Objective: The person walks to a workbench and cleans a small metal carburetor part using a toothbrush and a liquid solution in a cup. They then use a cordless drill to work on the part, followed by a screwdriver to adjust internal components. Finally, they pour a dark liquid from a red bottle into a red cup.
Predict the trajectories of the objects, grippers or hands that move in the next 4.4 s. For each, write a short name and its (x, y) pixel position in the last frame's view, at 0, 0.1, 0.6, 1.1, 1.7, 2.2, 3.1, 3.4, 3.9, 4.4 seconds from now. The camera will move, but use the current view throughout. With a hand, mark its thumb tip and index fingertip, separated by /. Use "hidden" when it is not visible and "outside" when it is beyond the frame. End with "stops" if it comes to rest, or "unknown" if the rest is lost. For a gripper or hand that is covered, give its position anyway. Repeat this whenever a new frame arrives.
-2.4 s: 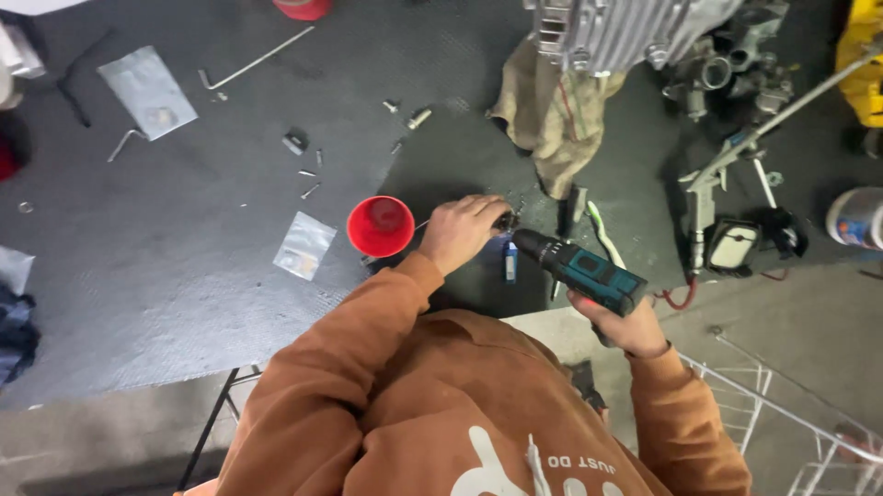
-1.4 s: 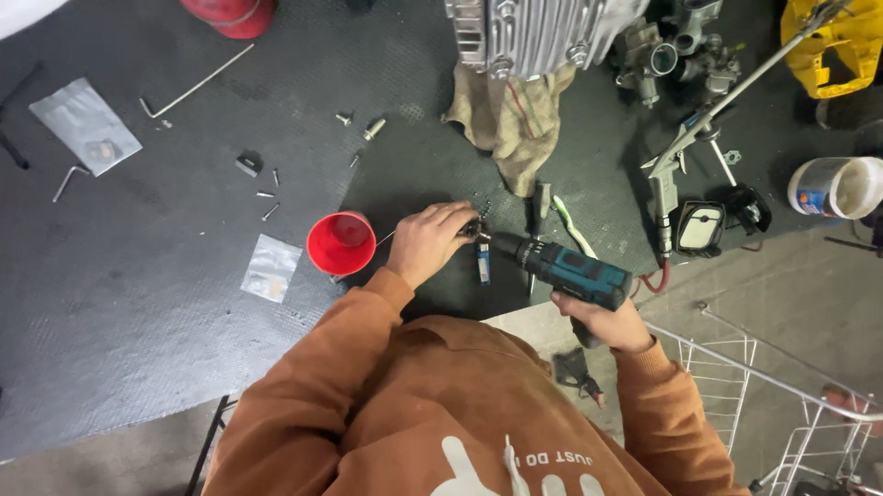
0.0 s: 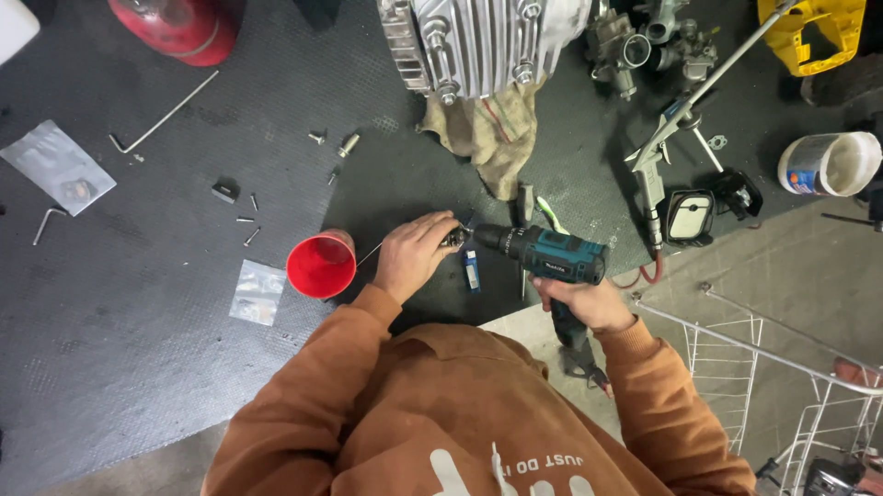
teal cordless drill: (552, 255) (553, 254) (554, 253) (556, 255) (601, 227) (583, 216) (582, 224) stops
small metal carburetor body: (453, 237) (453, 237) (453, 236) (453, 235) (453, 235) (445, 237) (438, 240) (442, 240) (432, 264) (283, 290)
left hand: (454, 248)/(453, 223) (453, 249)/(453, 223) (453, 248)/(453, 222) (453, 247)/(453, 223) (453, 251)/(450, 223) (450, 252)/(444, 225) (445, 258)/(439, 225) (451, 254)/(444, 222) (441, 284)/(433, 250) (302, 305)/(276, 278)
right hand: (538, 282)/(538, 283) (537, 280)/(538, 282) (540, 280)/(542, 287) (542, 280)/(544, 288) (606, 261)/(621, 214) (585, 244)/(595, 209) (483, 229)/(481, 223) (473, 233)/(479, 226) (468, 233)/(477, 223) (337, 267)/(337, 257)

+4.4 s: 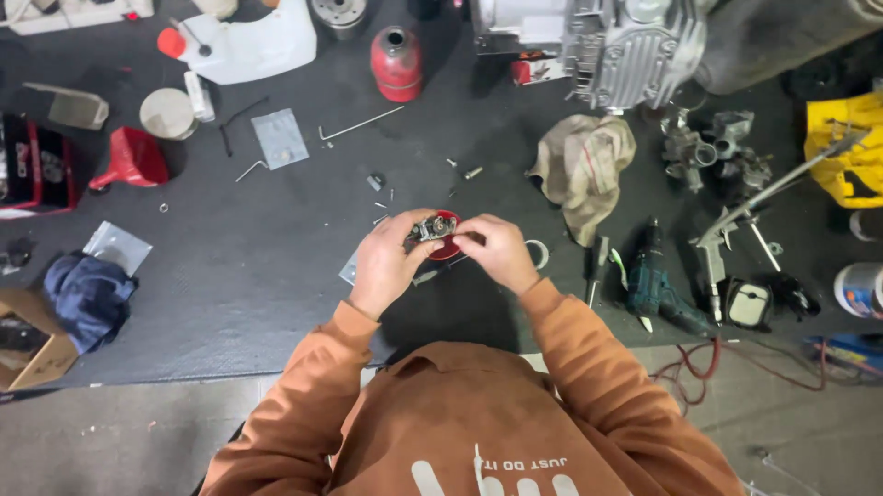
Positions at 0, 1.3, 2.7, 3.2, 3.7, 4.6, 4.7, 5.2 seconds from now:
small black carburetor cover: hidden (439, 234) (448, 233) (446, 239) (457, 226) (474, 249) (473, 248) (442, 246)
left hand: (440, 245)/(433, 216) (433, 251)/(425, 222) (441, 252)/(424, 226) (442, 254)/(426, 231) (428, 246)/(415, 222) stops
right hand: (458, 241)/(460, 234) (448, 232)/(452, 229) (450, 241)/(456, 223) (442, 248)/(440, 228) (461, 239)/(458, 217) (445, 252)/(445, 223) (446, 251)/(446, 221) (568, 234)/(578, 219)

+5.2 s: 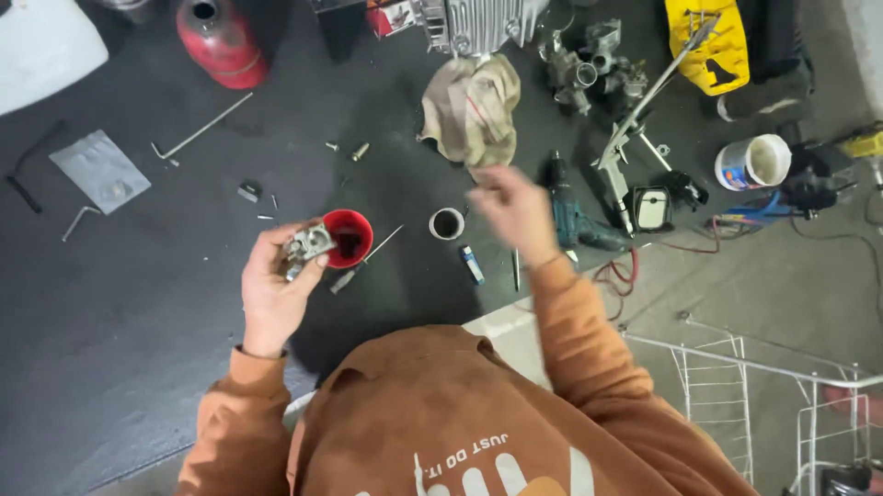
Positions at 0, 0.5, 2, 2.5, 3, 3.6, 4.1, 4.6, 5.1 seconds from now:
small metal carburetor body: (310, 244) (325, 231) (321, 226) (323, 229) (325, 231) (330, 234) stops
thin screwdriver with dark handle: (359, 266) (359, 266) (429, 224) (430, 224) (436, 227) (444, 237) (450, 237) stops
left hand: (328, 257)/(308, 234) (334, 244)/(320, 217) (330, 245)/(325, 208) (333, 248)/(326, 211) (332, 247)/(329, 214) (333, 250)/(334, 215) stops
right hand: (473, 196)/(479, 177) (426, 296)/(421, 275) (434, 232)/(462, 200) (431, 234)/(458, 205) (442, 231)/(469, 210) (458, 252)/(454, 241) (476, 234)/(485, 197) (481, 227)/(468, 216) (465, 256)/(471, 214)

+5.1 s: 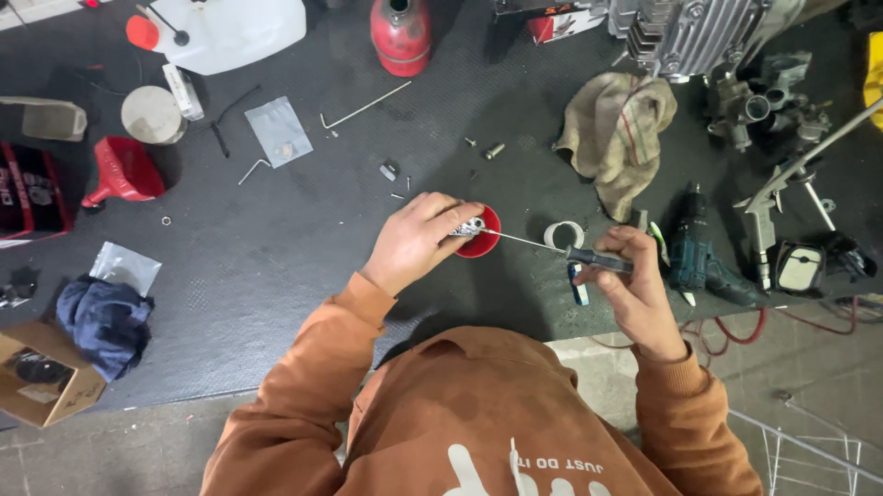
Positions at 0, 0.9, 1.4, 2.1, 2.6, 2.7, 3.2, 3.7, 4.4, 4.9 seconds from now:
thin screwdriver with dark handle: (568, 254) (569, 249) (570, 246) (566, 267) stops
right hand: (591, 274)/(608, 234) (629, 236)/(599, 223) (598, 266)/(614, 223) (582, 282)/(571, 271) (572, 270)/(566, 288) (570, 270)/(564, 289) (568, 273)/(564, 284) (557, 286)/(574, 247) (565, 267)/(570, 263) (566, 269)/(566, 262)

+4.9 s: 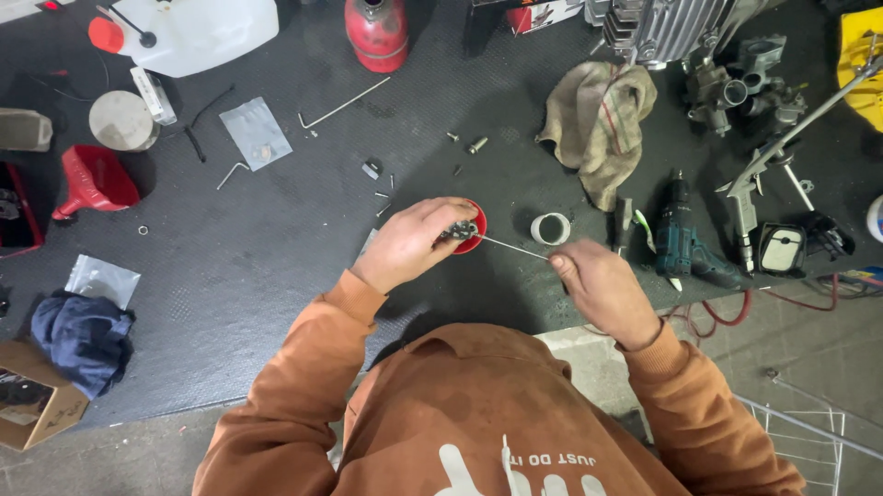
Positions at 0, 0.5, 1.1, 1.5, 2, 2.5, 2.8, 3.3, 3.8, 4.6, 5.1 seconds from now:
thin screwdriver with dark handle: (550, 259) (552, 257) (545, 254) (545, 258) (550, 259) (549, 261) (548, 270) (500, 291) (492, 300) stops
right hand: (552, 261)/(553, 255) (537, 279)/(555, 251) (551, 261)/(554, 255) (540, 272)/(549, 257) (547, 268)/(555, 249) (550, 267)/(552, 254) (539, 280)/(556, 259) (496, 301)/(506, 292) (484, 229)/(480, 249) (481, 237)/(480, 231) (485, 232)/(484, 237)

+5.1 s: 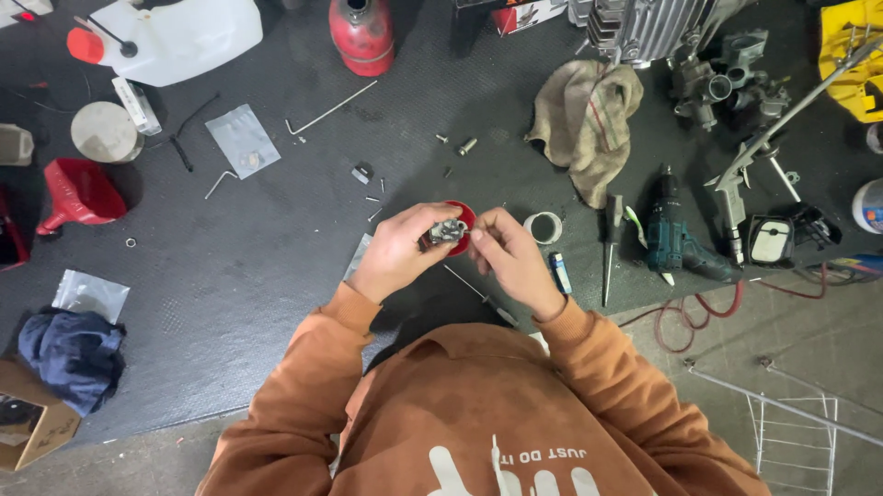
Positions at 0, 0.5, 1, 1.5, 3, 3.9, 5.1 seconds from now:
small metal carburetor body: (446, 231) (449, 223) (448, 223) (433, 212) (443, 230) (443, 230) (282, 199)
small carburetor needle screw: (469, 230) (492, 227) (483, 228) (472, 224) hidden hidden hidden
red plastic cup: (453, 227) (453, 227) (453, 227) (453, 227) (453, 227) (453, 227) (271, 193)
red metal bottle: (362, 34) (362, 34) (362, 34) (362, 34) (362, 34) (362, 34) (348, 64)
left hand: (451, 245)/(455, 213) (448, 244)/(454, 209) (445, 239)/(446, 206) (426, 230)/(428, 197) (606, 210)/(594, 138) (576, 307)/(570, 291) (311, 222)/(252, 169)
right hand: (478, 233)/(477, 238) (502, 228)/(499, 232) (494, 228)/(490, 232) (484, 223)/(480, 229) (596, 342)/(588, 341) (616, 249)/(603, 245) (342, 108)/(366, 23)

